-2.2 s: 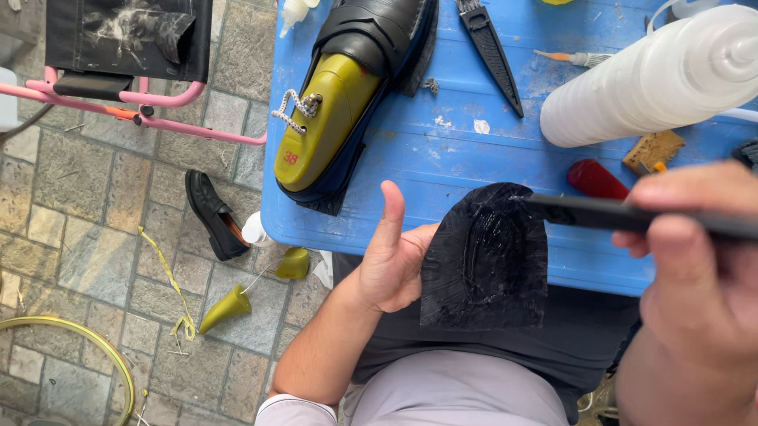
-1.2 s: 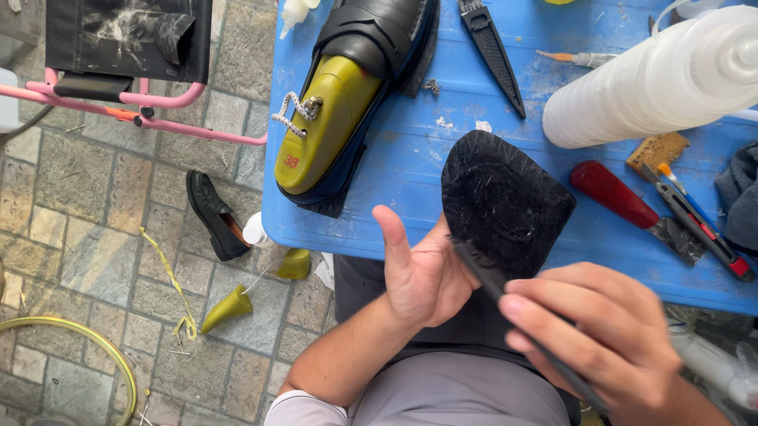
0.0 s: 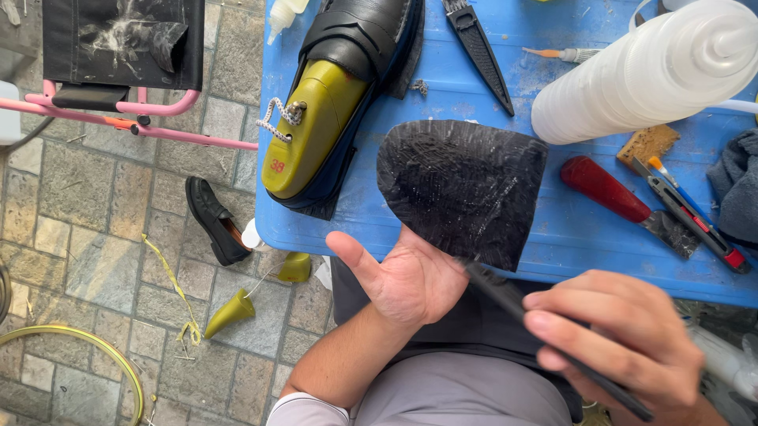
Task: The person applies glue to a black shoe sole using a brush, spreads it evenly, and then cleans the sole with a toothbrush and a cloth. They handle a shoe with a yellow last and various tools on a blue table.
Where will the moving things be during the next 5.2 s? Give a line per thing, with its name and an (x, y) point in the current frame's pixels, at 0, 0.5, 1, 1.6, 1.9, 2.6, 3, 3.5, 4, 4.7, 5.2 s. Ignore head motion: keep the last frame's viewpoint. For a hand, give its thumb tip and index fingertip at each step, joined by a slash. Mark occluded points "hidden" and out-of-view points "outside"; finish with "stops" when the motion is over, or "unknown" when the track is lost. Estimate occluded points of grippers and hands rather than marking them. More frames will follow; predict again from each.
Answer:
black rubber half-sole piece: (464, 189) (457, 181) (461, 190) (475, 195) (474, 194) (502, 224) (483, 235) (470, 206) (461, 206) (15, 192) (59, 44)
black glue brush: (554, 337) (567, 305) (611, 266) (514, 268) (518, 272) (603, 207) (595, 215) (512, 314) (515, 324) (538, 208) (527, 223)
left hand: (327, 243)/(435, 164) (319, 233)/(435, 155) (327, 244)/(439, 164) (351, 255)/(454, 181) (342, 255)/(450, 176) (337, 224)/(474, 185) (318, 221)/(462, 188) (315, 244)/(440, 173) (316, 269)/(430, 179) (24, 292)/(65, 182) (4, 89)/(35, 69)
right hand: (533, 346)/(542, 312) (547, 312)/(560, 290) (569, 257)/(588, 237) (497, 269)/(512, 250) (493, 272)/(501, 251) (624, 202)/(618, 187) (597, 211)/(599, 190) (499, 323)/(519, 304) (505, 340)/(520, 317) (580, 203)/(567, 210) (559, 208)/(546, 209)

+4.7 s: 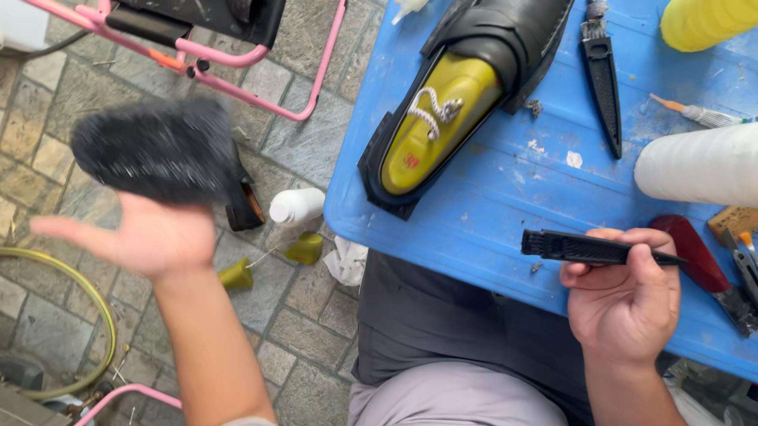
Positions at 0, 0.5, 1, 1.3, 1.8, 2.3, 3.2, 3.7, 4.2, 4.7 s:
black rubber half-sole piece: (160, 151) outside (142, 13) stops
black glue brush: (598, 250) (578, 259) (586, 271) (592, 278) (605, 305) (608, 296) (518, 348) (553, 349) (596, 319) (656, 343)
black loafer with worn sole: (244, 201) (244, 201) (244, 201) (244, 201) (225, 179) (219, 160) (529, 266) (538, 260) (501, 273) (449, 307)
left hand: (42, 232)/(110, 120) outside outside/(62, 7) (191, 160)/(204, 185) (210, 170)/(235, 195) (208, 169)/(201, 188) (420, 326)/(371, 296) (469, 423)/(419, 335) (496, 359)/(484, 296) (435, 375)/(444, 332)
right hand: (646, 255)/(630, 259) (619, 254)/(603, 252) (645, 267)/(623, 270) (649, 262)/(624, 278) (661, 288)/(639, 302) (668, 277)/(643, 299) (601, 347)/(558, 293) (633, 319)/(583, 278) (577, 318)/(553, 254) (712, 325)/(665, 295)

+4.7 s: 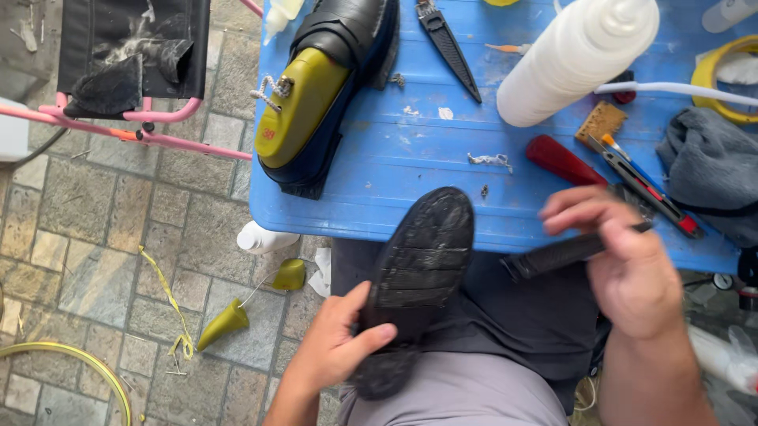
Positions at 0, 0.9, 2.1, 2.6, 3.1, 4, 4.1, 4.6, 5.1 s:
black glue brush: (571, 251) hidden (582, 205) (582, 205) (582, 205) (582, 205) (582, 205) hidden hidden
black loafer with worn sole: (415, 284) (211, 340) (259, 318) (402, 286) (367, 338) (369, 338) (341, 349) (305, 341) (289, 338)
white toothbrush with black bristles: (681, 89) (681, 89) (681, 89) (661, 79) (583, 241) (400, 296) (356, 316) (301, 254) (307, 301)
left hand: (390, 330)/(398, 295) (234, 383)/(275, 341) (224, 328)/(272, 312) (359, 323)/(386, 281) (347, 346)/(371, 323) (361, 334)/(374, 326) (325, 352)/(342, 333) (304, 349)/(313, 332) (286, 357)/(296, 332)
right hand: (608, 221)/(571, 209) (536, 194)/(540, 173) (521, 301)/(498, 286) (689, 90)/(694, 70) (578, 282)/(573, 262) (418, 311)/(398, 291) (385, 332)/(356, 316) (307, 272)/(320, 273) (326, 303)/(321, 297)

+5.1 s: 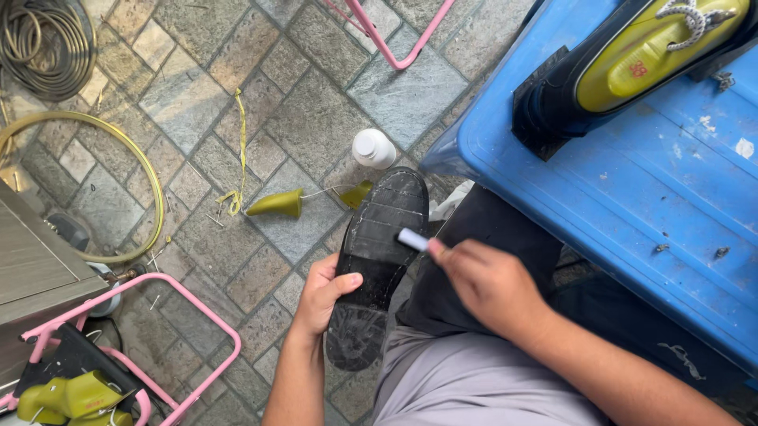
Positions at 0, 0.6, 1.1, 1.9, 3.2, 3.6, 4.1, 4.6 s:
black loafer with worn sole: (377, 266) (385, 241) (385, 247) (382, 232) (372, 237) (362, 238) (367, 234) (370, 239)
white toothbrush with black bristles: (431, 248) (406, 187) (401, 171) (417, 173) (406, 145) (372, 217) (382, 203) (401, 170)
left hand: (356, 279)/(370, 261) (382, 261)/(382, 245) (379, 270)/(380, 252) (375, 250)/(378, 231) (361, 263)/(361, 248) (350, 261)/(353, 242) (358, 267)/(355, 244) (361, 274)/(359, 253)
right hand: (442, 260)/(439, 251) (412, 213)/(406, 199) (408, 180)/(407, 178) (421, 195)/(415, 185) (414, 166)/(405, 160) (399, 224)/(376, 204) (404, 226)/(381, 198) (413, 187)/(398, 166)

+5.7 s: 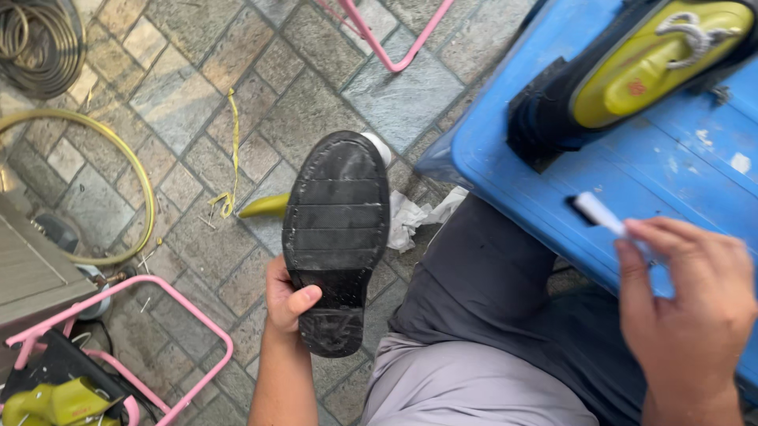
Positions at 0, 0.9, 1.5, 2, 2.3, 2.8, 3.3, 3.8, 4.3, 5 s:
black loafer with worn sole: (335, 240) (586, 268) (558, 342) (610, 347) (646, 355) (616, 343) (628, 344) (631, 338) (637, 344) (631, 340)
white toothbrush with black bristles: (628, 234) outside stops
black loafer with yellow last: (634, 71) (634, 71) (634, 71) (634, 71) (634, 71) (634, 71) (631, 51) (639, 47) (565, 85) (497, 67)
left hand: (312, 292)/(326, 260) (524, 336)/(532, 310) (494, 344)/(514, 332) (577, 370)/(601, 291) (622, 344)/(626, 290) (611, 289)/(639, 271) (618, 114)/(594, 24) (628, 103)/(610, 28) (471, 115)/(497, 96) (467, 179)/(536, 197)
right hand: (624, 242)/(636, 240) (513, 364)/(534, 284) (661, 348)/(707, 259) (742, 333)/(694, 282) outside/(699, 254) (684, 335)/(687, 242) (694, 338)/(702, 246) (706, 342)/(679, 246) (731, 370)/(686, 243) (723, 359)/(681, 234)

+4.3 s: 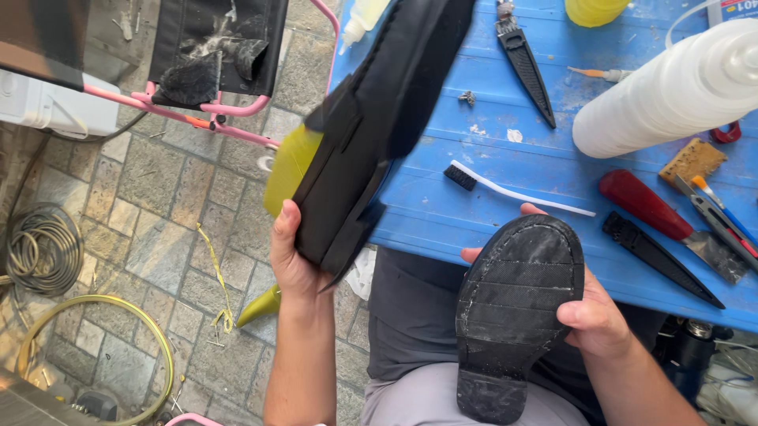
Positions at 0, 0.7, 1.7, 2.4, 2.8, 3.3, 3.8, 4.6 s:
black loafer with worn sole: (516, 314) (512, 312) (530, 295) (487, 324) (487, 324) (517, 297) (535, 294) (544, 298)
black loafer with yellow last: (367, 136) (302, 156) (328, 197) (317, 196) (290, 227) (323, 162) (382, 114) (384, 96)
left hand: (286, 205)/(312, 175) (323, 245)/(373, 235) (265, 290)/(290, 228) (355, 267)/(393, 258) (363, 269)/(386, 267) (284, 251)/(265, 226) (371, 186)/(317, 158) (364, 170)/(306, 128)
right hand: (567, 307)/(519, 206) (556, 302)/(513, 201) (569, 269)/(573, 204) (497, 257)/(465, 231) (480, 237)/(482, 223) (530, 243)/(553, 199) (564, 280)/(568, 208) (605, 244)/(549, 183)

